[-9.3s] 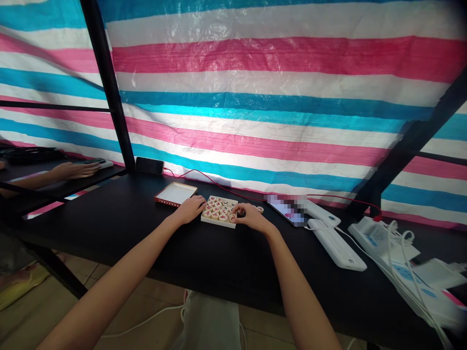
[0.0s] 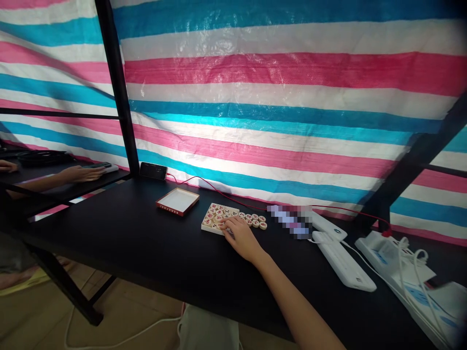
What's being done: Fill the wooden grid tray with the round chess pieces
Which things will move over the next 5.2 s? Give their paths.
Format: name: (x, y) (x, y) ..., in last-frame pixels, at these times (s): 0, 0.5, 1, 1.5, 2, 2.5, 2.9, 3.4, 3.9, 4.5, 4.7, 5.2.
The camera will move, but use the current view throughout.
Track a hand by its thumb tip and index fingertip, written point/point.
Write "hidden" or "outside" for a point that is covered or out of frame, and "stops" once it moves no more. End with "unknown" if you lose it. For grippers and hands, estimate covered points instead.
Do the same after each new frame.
round wooden chess piece: hidden (225, 225) (224, 227) (241, 219) (242, 223) (239, 227) (237, 227) (240, 226) (241, 226) (241, 226) hidden hidden
right hand: (225, 230)/(222, 232) (226, 230)/(221, 229) (224, 228)/(220, 228) (241, 220)/(238, 220) (243, 223)/(240, 223) (239, 230)/(235, 228) (239, 229)/(239, 228) (240, 228)/(242, 229) (242, 226)/(244, 228) (242, 223)/(240, 223) (233, 228)/(229, 219) (226, 236)/(221, 227)

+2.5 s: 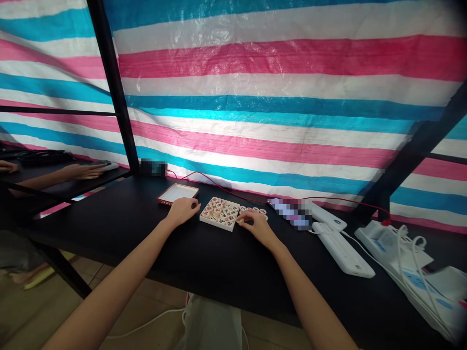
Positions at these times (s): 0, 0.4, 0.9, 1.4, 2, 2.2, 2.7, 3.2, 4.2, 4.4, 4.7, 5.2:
left hand: (200, 204)/(195, 209) (203, 206)/(197, 212) (206, 207)/(197, 215) stops
right hand: (240, 223)/(237, 221) (240, 222)/(240, 221) (242, 221)/(244, 222) (243, 219)/(245, 221) (243, 216)/(241, 216) (235, 221)/(230, 213) (228, 228)/(223, 220) (228, 229)/(224, 223) (227, 232)/(221, 221) (226, 228)/(222, 215) (225, 224)/(221, 211) (221, 222)/(221, 216)

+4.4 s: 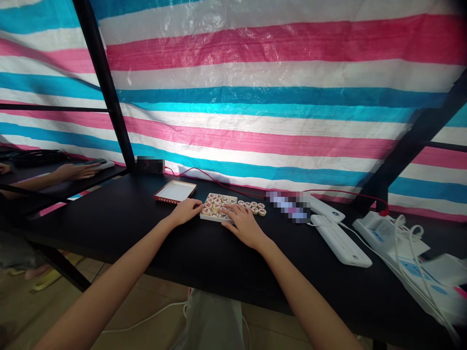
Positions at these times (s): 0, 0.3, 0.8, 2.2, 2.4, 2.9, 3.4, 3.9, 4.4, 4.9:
round wooden chess piece: hidden hidden hidden (258, 210) (250, 218) (252, 219) (249, 218) (246, 216) stops
right hand: (224, 223)/(220, 211) (223, 219)/(219, 206) (219, 217)/(219, 211) (258, 211)/(252, 210) (252, 214)/(249, 213) (253, 216)/(255, 217) (250, 220)/(249, 220) (252, 221)/(246, 216) stops

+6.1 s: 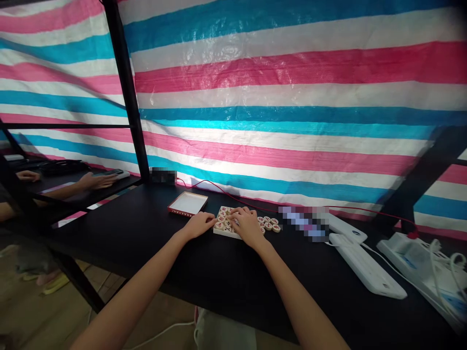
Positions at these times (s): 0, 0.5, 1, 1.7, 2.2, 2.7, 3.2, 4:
round wooden chess piece: hidden (237, 223) (261, 228) (268, 232) stops
right hand: (231, 219)/(229, 219) (235, 223)/(230, 218) (259, 227)/(257, 222) (268, 232)/(268, 232) (268, 236)/(269, 236) (270, 234)/(268, 234) (270, 233)/(266, 233) (224, 228)/(219, 219)

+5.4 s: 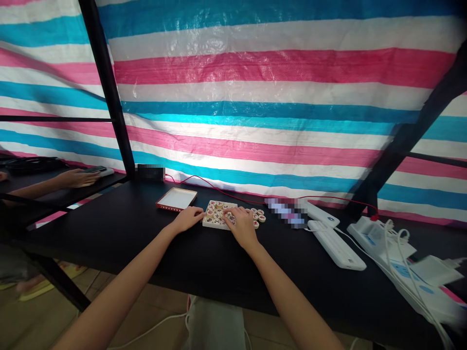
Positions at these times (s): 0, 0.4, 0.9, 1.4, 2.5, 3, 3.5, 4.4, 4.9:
round wooden chess piece: (226, 215) (262, 221) stops
right hand: (226, 214)/(224, 214) (263, 219)/(263, 219) (263, 224)/(265, 227) (267, 221)/(268, 227) (260, 227)/(255, 226) (262, 226)/(256, 221) (215, 337)/(212, 325) (215, 309)/(214, 302) (220, 313)/(214, 307)

